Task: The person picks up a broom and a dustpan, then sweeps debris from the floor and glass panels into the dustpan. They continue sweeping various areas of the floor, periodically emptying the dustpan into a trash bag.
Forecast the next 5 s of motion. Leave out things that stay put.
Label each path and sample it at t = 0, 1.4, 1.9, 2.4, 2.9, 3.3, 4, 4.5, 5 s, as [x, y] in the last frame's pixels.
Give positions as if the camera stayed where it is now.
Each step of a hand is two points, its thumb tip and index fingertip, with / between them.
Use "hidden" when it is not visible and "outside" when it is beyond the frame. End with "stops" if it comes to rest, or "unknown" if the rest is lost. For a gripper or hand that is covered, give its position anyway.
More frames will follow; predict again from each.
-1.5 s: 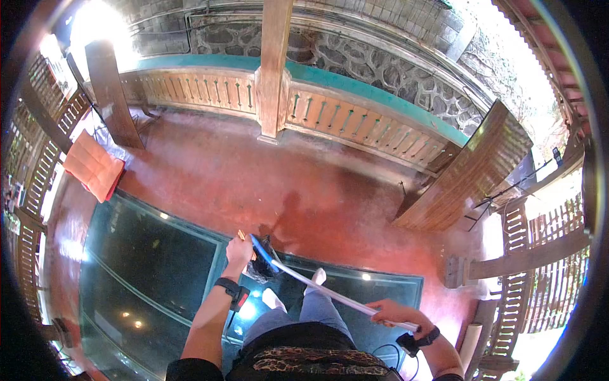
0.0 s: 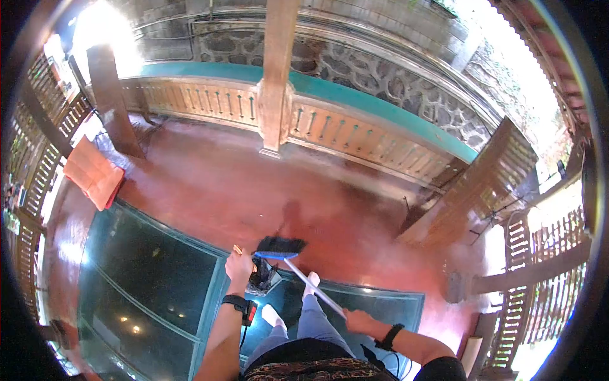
blue broom with black bristles and silver handle: [279, 253] [390, 222] [353, 320] [408, 309] [386, 321] [366, 350] [460, 298] [452, 306] [464, 301]
orange-handled dustpan with black plastic bag: [262, 277] [368, 295] [337, 344] [347, 352] [346, 352] [349, 354] [426, 337] [440, 332] [435, 333]
left hand: [245, 250]/[241, 257] [329, 328]/[330, 327] [313, 342]/[309, 343] [333, 343]/[324, 342] [331, 345]/[323, 344] [333, 348]/[328, 348] [407, 344]/[402, 346] [425, 340]/[421, 342] [413, 350]/[411, 351]
right hand: [351, 323]/[348, 314] [401, 282]/[400, 280] [402, 366]/[398, 359] [423, 370]/[424, 366] [404, 378]/[406, 373] outside [459, 349]/[458, 348] [452, 359]/[452, 354] [467, 352]/[467, 348]

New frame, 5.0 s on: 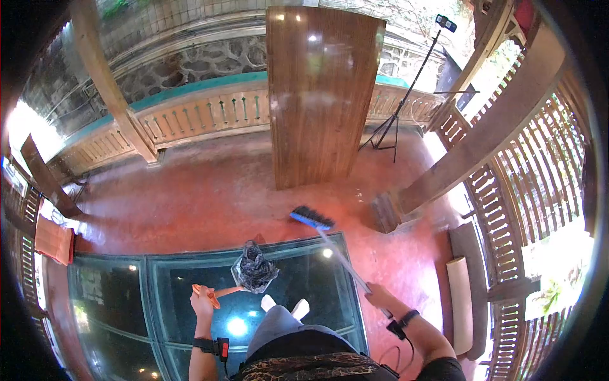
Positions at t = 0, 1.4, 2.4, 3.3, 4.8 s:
blue broom with black bristles and silver handle: [311, 220] [291, 205] [363, 191] [375, 197] [372, 225]
orange-handled dustpan with black plastic bag: [254, 270] [249, 249] [338, 228] [347, 226] [335, 251]
left hand: [203, 288]/[209, 290] [206, 261]/[210, 265] [293, 242]/[294, 244] [310, 234]/[310, 239] [301, 256]/[300, 262]
right hand: [366, 294]/[366, 288] [345, 288]/[345, 277] [413, 257]/[411, 252] [422, 274]/[420, 265] [411, 289]/[409, 287]

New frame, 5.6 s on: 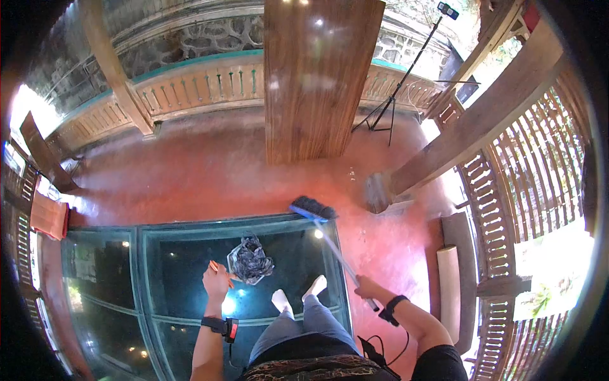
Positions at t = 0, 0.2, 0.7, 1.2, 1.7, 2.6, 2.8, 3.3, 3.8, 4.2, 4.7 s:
blue broom with black bristles and silver handle: [310, 211] [278, 239] [298, 191] [224, 221] [276, 271] [307, 286] [313, 304] [346, 255] [271, 331] [261, 343] [291, 309]
orange-handled dustpan with black plastic bag: [250, 261] [243, 265] [220, 278] [214, 296] [230, 300] [273, 322] [278, 327] [271, 342] [255, 359] [251, 360] [248, 356]
left hand: [220, 265]/[221, 269] [214, 265]/[216, 270] [200, 284]/[202, 289] [190, 320]/[197, 323] [200, 318]/[205, 321] [229, 338]/[231, 338] [233, 342]/[236, 342] [227, 346]/[229, 346] [229, 346]/[227, 346] [229, 340]/[226, 339] [228, 338]/[225, 338]
right hand: [356, 288]/[357, 283] [351, 311]/[349, 301] [340, 254]/[338, 252] [298, 268]/[298, 263] [370, 329]/[367, 318] [374, 348]/[371, 339] [392, 359]/[389, 347] [371, 319]/[373, 314] [344, 380]/[343, 372] outside [333, 371]/[335, 369]

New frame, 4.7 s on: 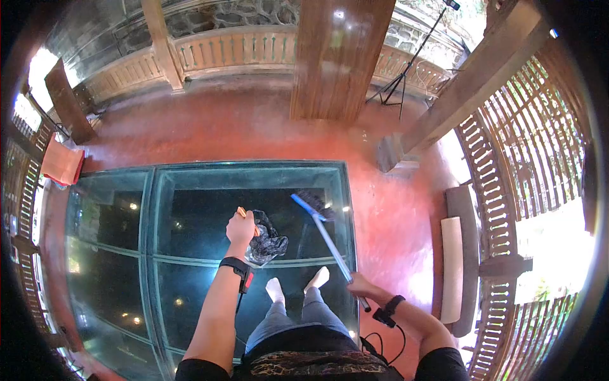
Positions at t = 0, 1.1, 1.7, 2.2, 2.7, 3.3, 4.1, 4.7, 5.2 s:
blue broom with black bristles and silver handle: [310, 207] [349, 242] [289, 257] [352, 273] [286, 289] [330, 260] [201, 228] [312, 191] [257, 195]
orange-handled dustpan with black plastic bag: [265, 242] [261, 260] [265, 273] [276, 281] [271, 289] [235, 269] [198, 246] [223, 221] [210, 221]
left hand: [249, 212]/[244, 219] [234, 239]/[233, 243] [257, 243]/[252, 246] [269, 249]/[261, 249] [267, 257]/[260, 255] [189, 251]/[193, 255] [178, 232]/[179, 236] [169, 220]/[173, 222] [161, 224]/[165, 228]
right hand: [347, 286]/[349, 285] [359, 315]/[361, 314] [365, 341]/[362, 337] [356, 343]/[357, 343] [360, 360]/[356, 356] [331, 329]/[332, 331] [275, 329]/[271, 323] [324, 258]/[326, 263] [338, 249]/[338, 253]

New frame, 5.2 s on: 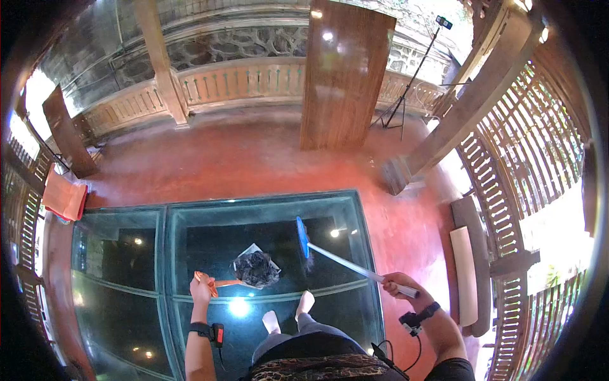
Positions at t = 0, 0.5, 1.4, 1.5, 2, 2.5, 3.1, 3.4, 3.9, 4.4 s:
blue broom with black bristles and silver handle: [304, 239] [308, 200] [284, 294] [292, 273] [296, 293] [338, 306] [263, 321] [241, 329] [331, 306] [449, 279]
orange-handled dustpan with black plastic bag: [256, 268] [238, 275] [227, 308] [231, 312] [250, 331] [244, 330] [239, 325] [233, 327] [311, 309] [413, 286]
left hand: [204, 275]/[208, 279] [177, 316]/[181, 316] [172, 326]/[175, 326] [176, 328]/[179, 328] [201, 336]/[204, 337] [203, 320]/[205, 322] [243, 294]/[237, 295] [239, 294]/[236, 296] [279, 288]/[280, 292] [373, 272]/[373, 272]
right hand: [384, 279]/[385, 281] [327, 259]/[330, 260] [356, 376]/[359, 364] [352, 359]/[355, 348] [335, 368]/[338, 355] outside/[355, 380] outside outside outside [428, 379]/[428, 369]

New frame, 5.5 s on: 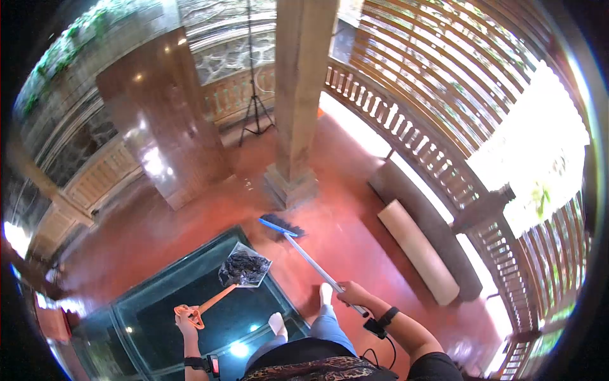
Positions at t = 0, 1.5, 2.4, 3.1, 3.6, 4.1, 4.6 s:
blue broom with black bristles and silver handle: [280, 228] [325, 281] [342, 209] [397, 194] [355, 132] [366, 146] [389, 210]
orange-handled dustpan with black plastic bag: [245, 267] [306, 314] [348, 270] [374, 207] [372, 172] [366, 169] [370, 198]
left hand: [188, 310]/[186, 308] [272, 366]/[269, 363] [321, 324]/[316, 323] [348, 243]/[344, 241] [344, 193]/[343, 192] [339, 189]/[338, 189] [339, 227]/[336, 225]
right hand: [340, 296]/[335, 290] [409, 313]/[402, 304] [395, 250]/[392, 247] [459, 241]/[455, 236] [392, 172]/[390, 172] [408, 185]/[404, 184] [447, 265]/[442, 258]

